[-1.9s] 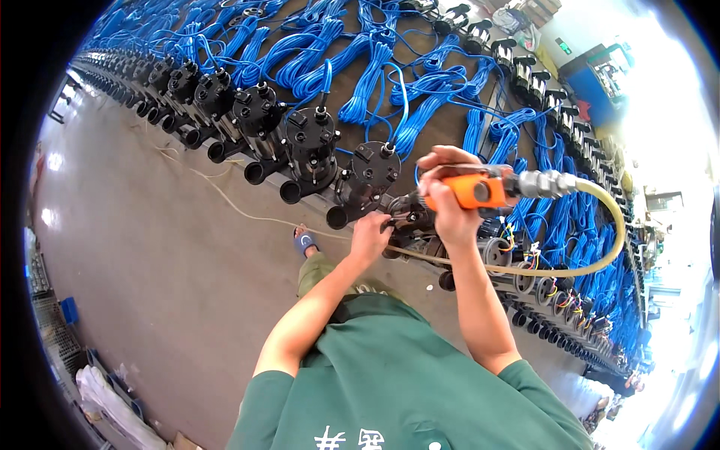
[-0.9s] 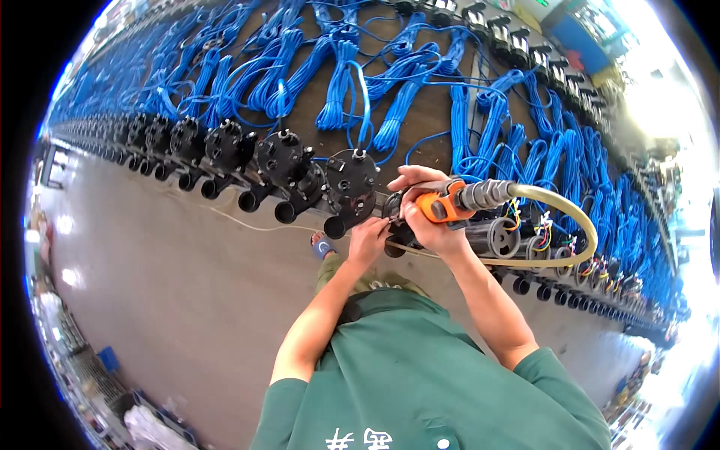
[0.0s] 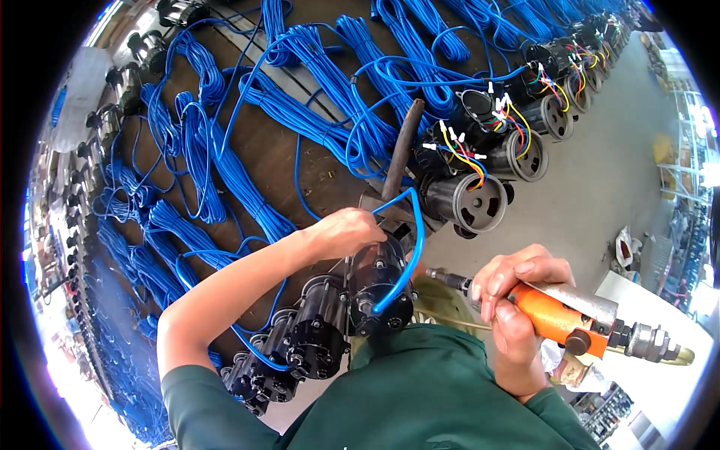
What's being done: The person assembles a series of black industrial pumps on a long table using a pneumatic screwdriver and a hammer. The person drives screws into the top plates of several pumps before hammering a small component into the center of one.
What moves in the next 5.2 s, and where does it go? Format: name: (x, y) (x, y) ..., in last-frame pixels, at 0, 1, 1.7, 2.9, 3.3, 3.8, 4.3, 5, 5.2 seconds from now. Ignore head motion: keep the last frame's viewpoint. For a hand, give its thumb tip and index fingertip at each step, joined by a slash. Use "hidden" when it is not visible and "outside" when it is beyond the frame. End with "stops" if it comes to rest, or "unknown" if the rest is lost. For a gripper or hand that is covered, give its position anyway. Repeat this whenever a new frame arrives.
orange pneumatic screwdriver: (546, 314) (478, 371) (306, 402) (553, 368) (504, 380) (447, 399) (430, 426) outside outside
black pump with bolted top: (379, 281) (379, 277) (367, 270) (380, 233) (379, 229) (380, 232) (376, 273) (380, 261) (379, 268)
left hand: (368, 248)/(380, 239) (347, 266)/(354, 255) (349, 263)/(351, 254) (404, 239)/(407, 237) (403, 238)/(401, 235) (401, 240)/(404, 236) (410, 255)/(360, 293) (416, 254)/(337, 259) (413, 254)/(341, 262)
right hand: (496, 303)/(520, 271) (405, 359)/(412, 332) (333, 341)/(311, 334) (512, 389)/(509, 407) (474, 358)/(455, 369) (435, 330)/(420, 331) (425, 342)/(394, 341) (334, 359)/(291, 352) (311, 322)/(282, 316)

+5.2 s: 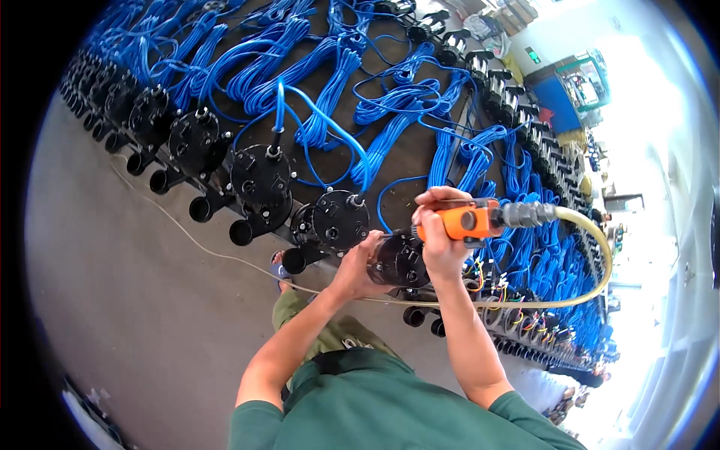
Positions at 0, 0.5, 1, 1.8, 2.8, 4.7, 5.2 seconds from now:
orange pneumatic screwdriver: (459, 223) (427, 221) (388, 192) (439, 121) (405, 140) stops
black pump with bolted top: (397, 260) (386, 257) (372, 245) (392, 257) stops
left hand: (395, 285)/(380, 231) (378, 280)/(364, 232) (373, 270)/(353, 248) (376, 302)/(356, 282) outside (580, 390)/(581, 388) (581, 376)/(582, 375)
right hand: (426, 211)/(437, 188) (454, 222)/(471, 190) (452, 230)/(460, 214) (535, 182)/(542, 180) (407, 428)/(400, 420) (439, 429)/(436, 430) (515, 369)/(515, 360)

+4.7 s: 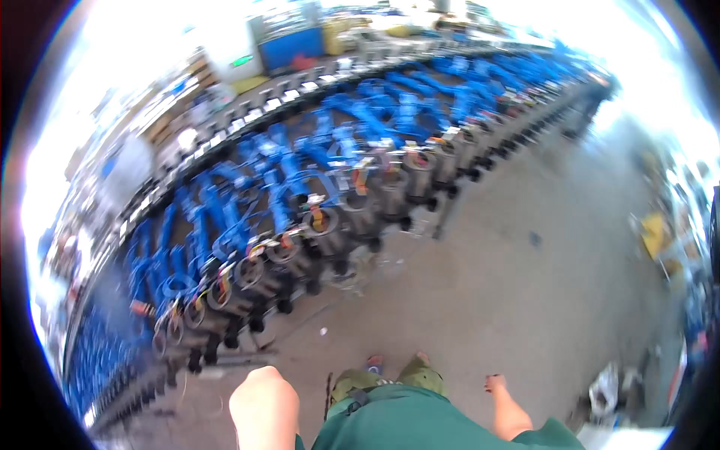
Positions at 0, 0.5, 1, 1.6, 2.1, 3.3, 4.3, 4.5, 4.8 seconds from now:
steel hammer with dark handle: hidden hidden (174, 322) (133, 302) (203, 264) (180, 275) stops
black pump cap with blue cable: (168, 331) (168, 331) (168, 331) (168, 331) (181, 330) (147, 317) (175, 326) stops
left hand: (276, 260)/(274, 255) (121, 343)/(118, 341) (180, 329)/(179, 325) (151, 321)/(147, 316) (181, 323)/(187, 319) (148, 331)/(156, 330) (175, 343)/(169, 332) (172, 340)/(165, 334) (170, 347)/(161, 340)
right hand: (486, 375)/(488, 375) (269, 328)/(265, 319) (176, 312)/(173, 304) (141, 292)/(148, 288) (213, 253)/(221, 244) (141, 302)/(143, 309) (166, 295)/(171, 306) stops

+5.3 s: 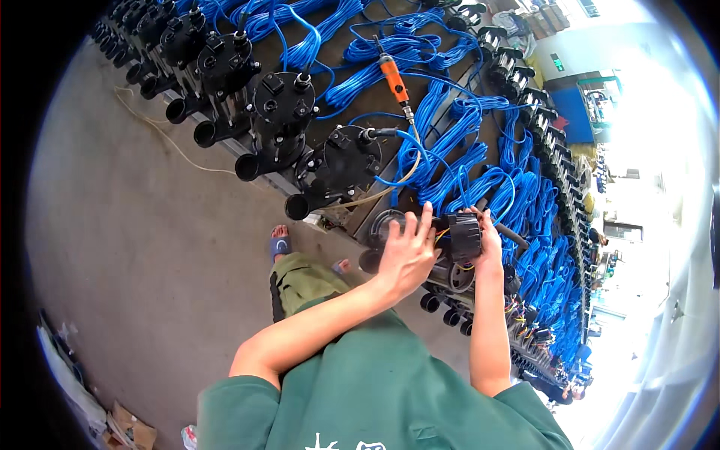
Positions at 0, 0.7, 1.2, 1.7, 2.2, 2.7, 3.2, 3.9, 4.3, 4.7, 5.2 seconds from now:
steel hammer with dark handle: (504, 231) (504, 231) (504, 231) (504, 231) (488, 220) (531, 292) (507, 318) (421, 319) (481, 307) (481, 274) (476, 250)
black pump cap with blue cable: (461, 236) (441, 241) (465, 242) (482, 248) (482, 242) (488, 243) (493, 242) (496, 243) (514, 243) (497, 241) (462, 235)
left hand: (430, 245)/(427, 227) (408, 238)/(419, 230) (436, 243)/(439, 204) (436, 248)/(437, 216) (432, 244)/(436, 217) (431, 246)/(434, 218) (430, 247)/(438, 219) (432, 249)/(435, 219) (442, 250)/(436, 221) (436, 253)/(439, 219) (430, 269)/(445, 219)
right hand: (488, 209)/(469, 207) (492, 212)/(467, 212) (453, 204)/(445, 204) (461, 207)/(456, 202) (490, 226)/(491, 225) (533, 304)/(538, 301) (493, 318)/(490, 318) (422, 329)/(427, 317) (466, 309)/(466, 301) (470, 290)/(471, 286) (467, 277)/(469, 273)

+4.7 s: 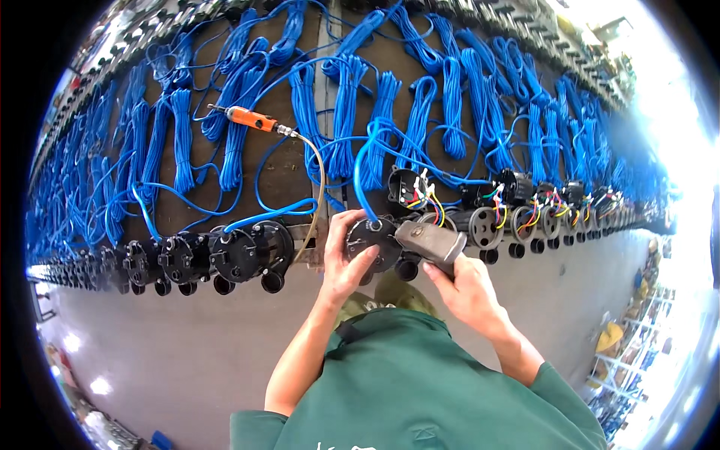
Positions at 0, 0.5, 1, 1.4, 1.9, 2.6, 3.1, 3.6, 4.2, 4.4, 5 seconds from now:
steel hammer with dark handle: (433, 246) (407, 230) (467, 232) (427, 229) (429, 269) (449, 275) (437, 269) (449, 274) (456, 294) (501, 273) (529, 222)
black pump cap with blue cable: (372, 245) (341, 259) (340, 259) (341, 258) (354, 257) (369, 247) (366, 247) (370, 246) stops
black pump cap with blue cable: (408, 188) (408, 188) (408, 188) (408, 188) (408, 188) (408, 188) (408, 188) (408, 188) (408, 188) (408, 188) (379, 183)
left hand: (378, 252)/(365, 213) (394, 262)/(365, 213) (391, 262)/(364, 212) (391, 259)/(364, 212) (385, 263)/(361, 213) (376, 276)/(361, 262) (372, 273)/(362, 260) (373, 272)/(364, 261) (368, 297)/(357, 289) (417, 305)/(410, 301) (370, 177)/(368, 175)
right hand: (432, 270)/(437, 259) (413, 265)/(422, 252) (447, 270)/(447, 257) (425, 262)/(427, 254) (401, 289)/(417, 277) (443, 287)/(444, 301) (439, 279)/(433, 296) (441, 285)/(439, 300) (447, 300)/(449, 301) (508, 280)/(516, 272) (537, 223)/(542, 204)

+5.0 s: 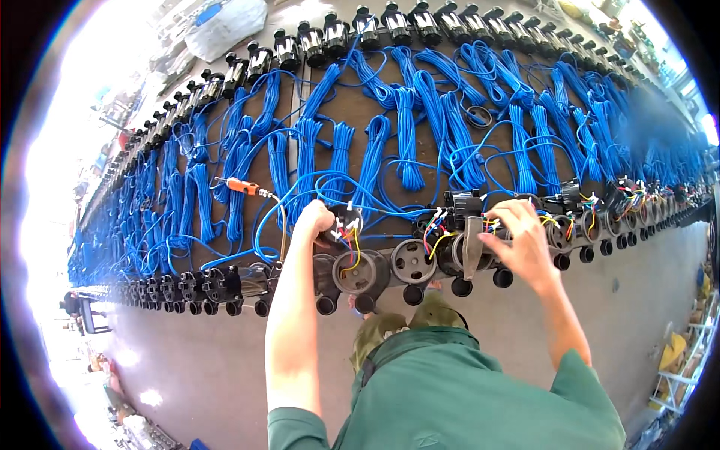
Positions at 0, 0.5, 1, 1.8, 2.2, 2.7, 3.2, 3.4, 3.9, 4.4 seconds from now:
steel hammer with dark handle: (480, 244) (498, 244) (498, 244) (498, 244) (498, 244) (498, 244) (498, 244) (498, 244) (504, 247) (431, 293)
black pump cap with blue cable: (342, 223) (356, 226) (379, 223) (379, 256) (364, 268) (357, 263) (361, 267) (360, 268) (360, 275) (361, 275)
left hand: (329, 219)/(330, 217) (343, 240)/(331, 212) (384, 255)/(372, 245) (374, 278)/(360, 265) (359, 291)/(341, 266) (361, 261)/(352, 241) (361, 268)/(356, 246) (361, 269)/(356, 244) stops
right hand: (480, 244)/(487, 221) (366, 195)/(358, 207) (360, 200)/(354, 205) (376, 218)/(373, 222) (356, 244)/(353, 242) (372, 199)/(366, 204) (363, 198)/(373, 196) (506, 246)/(507, 229) (521, 251)/(513, 232) (428, 318)/(436, 317)

